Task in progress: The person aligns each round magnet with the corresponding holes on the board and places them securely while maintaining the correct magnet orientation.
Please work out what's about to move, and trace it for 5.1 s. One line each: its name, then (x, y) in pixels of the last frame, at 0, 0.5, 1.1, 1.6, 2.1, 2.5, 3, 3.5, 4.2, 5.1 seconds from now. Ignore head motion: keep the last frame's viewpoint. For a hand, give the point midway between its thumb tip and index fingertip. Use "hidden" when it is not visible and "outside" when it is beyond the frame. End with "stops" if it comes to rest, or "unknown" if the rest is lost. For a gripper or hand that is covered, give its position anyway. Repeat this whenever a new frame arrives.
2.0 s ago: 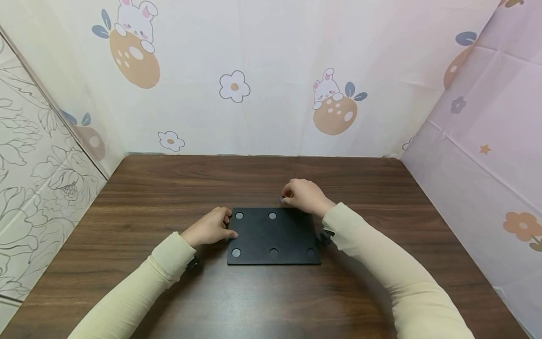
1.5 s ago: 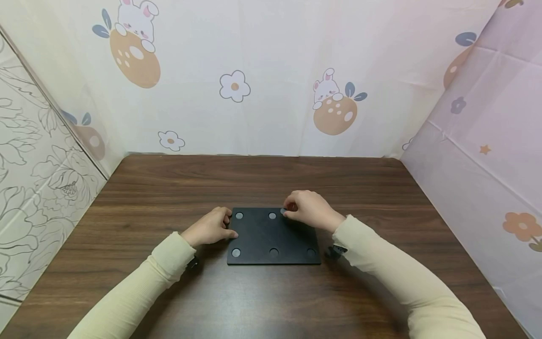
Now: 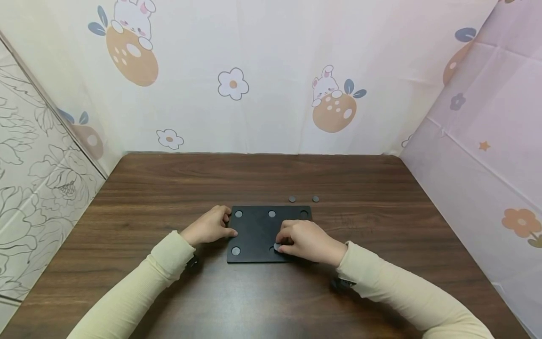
right hand: (285, 250) (282, 254) (280, 254) (281, 253) (281, 250) (288, 228) (299, 201) (301, 193) (300, 198) (300, 200)

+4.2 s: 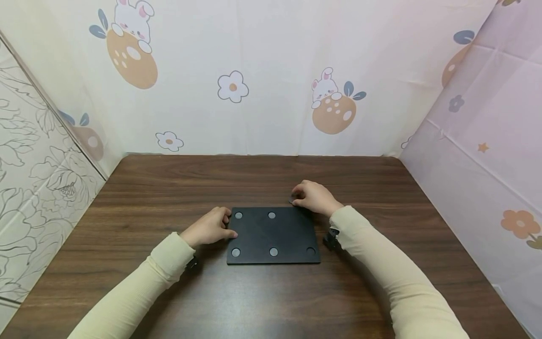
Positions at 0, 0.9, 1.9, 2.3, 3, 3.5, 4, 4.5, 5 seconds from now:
small round gray magnet: (291, 201) (291, 200) (293, 202) (297, 201) (300, 209) (303, 214) stops
right hand: (301, 200) (300, 202) (303, 202) (306, 202) (309, 210) (311, 216) stops

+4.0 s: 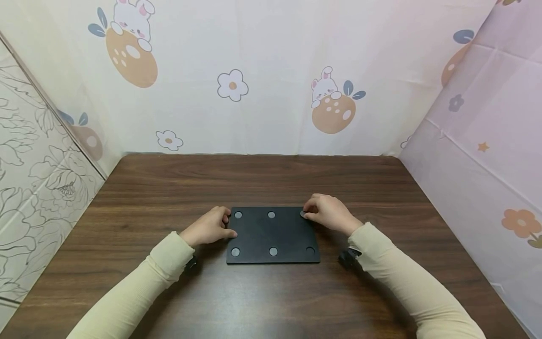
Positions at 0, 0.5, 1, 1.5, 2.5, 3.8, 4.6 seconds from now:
right hand: (312, 216) (311, 215) (312, 215) (312, 216) (317, 201) (324, 199) (324, 201)

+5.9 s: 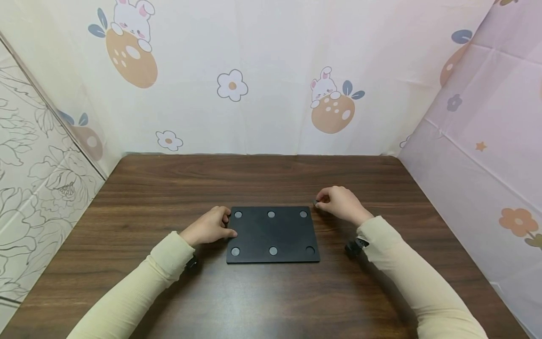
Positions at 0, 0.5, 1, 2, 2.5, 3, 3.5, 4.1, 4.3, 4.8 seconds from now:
small round gray magnet: (315, 204) (314, 209) (312, 218) (311, 237) (310, 244) (310, 248) stops
right hand: (325, 204) (324, 211) (321, 221) (319, 240) (318, 247) stops

